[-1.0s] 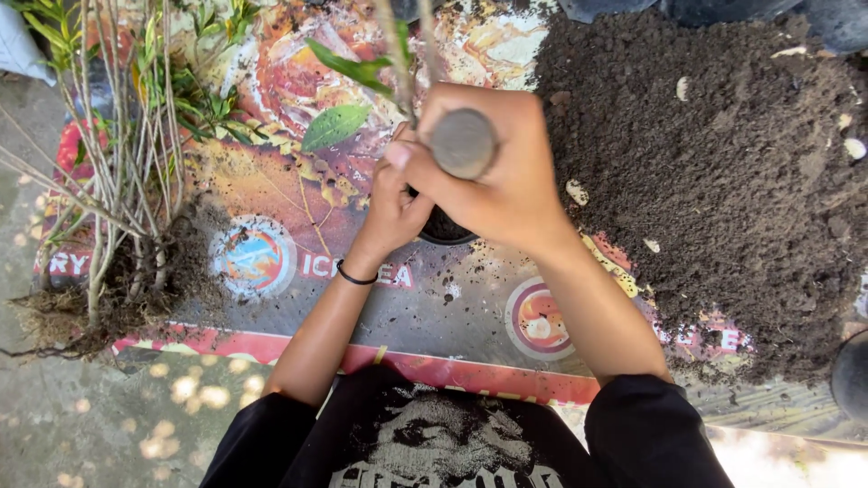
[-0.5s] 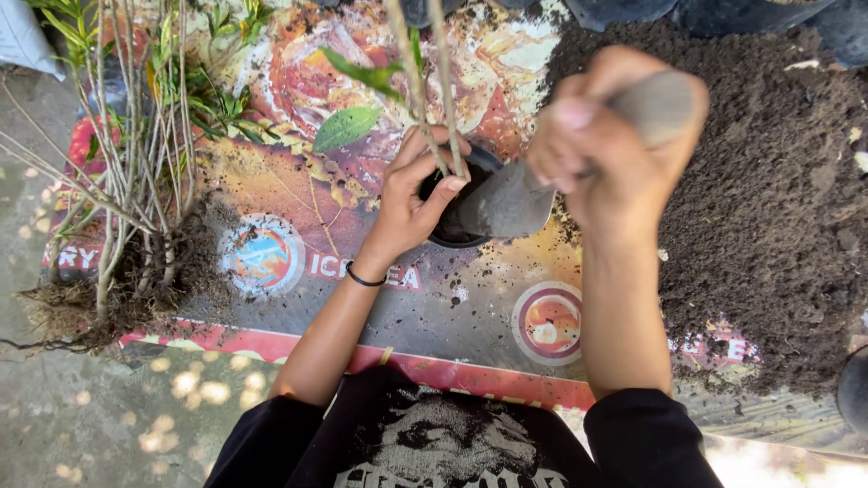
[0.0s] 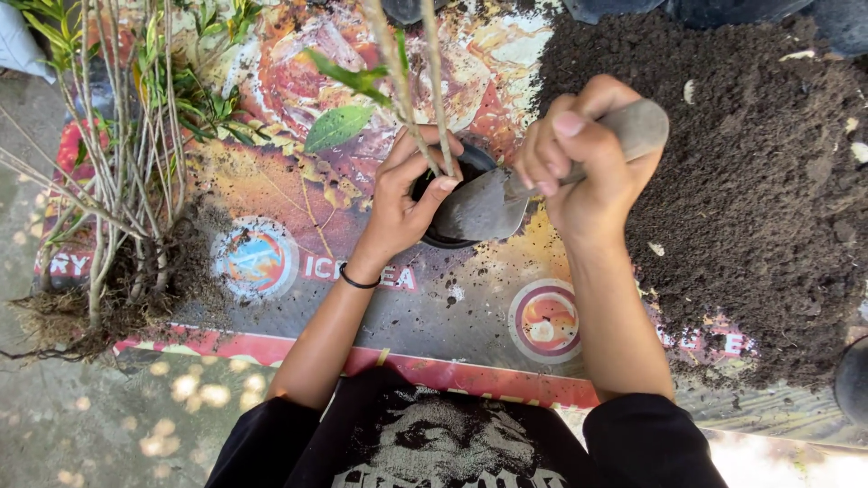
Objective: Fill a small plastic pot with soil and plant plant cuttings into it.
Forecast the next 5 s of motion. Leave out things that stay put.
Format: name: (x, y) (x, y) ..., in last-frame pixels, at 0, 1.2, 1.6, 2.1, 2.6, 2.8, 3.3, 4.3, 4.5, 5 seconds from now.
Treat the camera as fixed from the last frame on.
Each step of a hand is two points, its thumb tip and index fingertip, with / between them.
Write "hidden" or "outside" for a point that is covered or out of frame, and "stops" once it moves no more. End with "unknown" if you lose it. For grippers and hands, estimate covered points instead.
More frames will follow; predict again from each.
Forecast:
metal trowel with wooden handle: (540, 179) (492, 119) (485, 114) (530, 99) (498, 100) (532, 112) (523, 160) (604, 193) (566, 268) (506, 269)
forked plant cutting with green leaves: (415, 92) (405, 93) (394, 95) (391, 91) (392, 92) (384, 94) (378, 92) (411, 89) (437, 88) (452, 85)
right hand: (570, 114)/(584, 142) outside/(479, 17) (435, 16)/(452, 32) (494, 14)/(522, 32) (444, 74)/(474, 101) (488, 54)/(514, 84) (508, 137)/(531, 156) (615, 163)/(645, 149) (570, 266)/(591, 260) (503, 267)/(528, 279)

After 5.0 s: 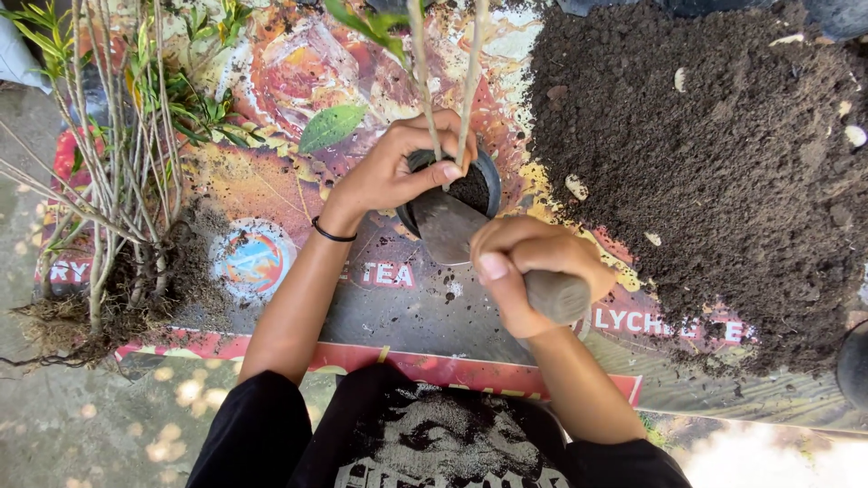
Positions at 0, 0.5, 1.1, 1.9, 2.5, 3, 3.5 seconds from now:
metal trowel with wooden handle: (495, 258) (542, 227) (539, 217) (650, 258) (605, 290) (589, 299) (581, 325)
forked plant cutting with green leaves: (439, 81) (439, 83) (427, 78) (407, 81) (343, 103) (333, 111) (347, 99)
left hand: (462, 174)/(456, 173) (463, 171)/(461, 169) (459, 169)/(457, 166) (455, 182)/(452, 172) (455, 203)/(441, 167) (450, 203)/(425, 166) (482, 239)/(420, 144)
right hand: (492, 256)/(516, 267) (566, 199)/(587, 213) (518, 185)/(549, 207) (809, 284)/(800, 291) (652, 345)/(650, 320) (611, 360)/(637, 326) (612, 393)/(628, 357)

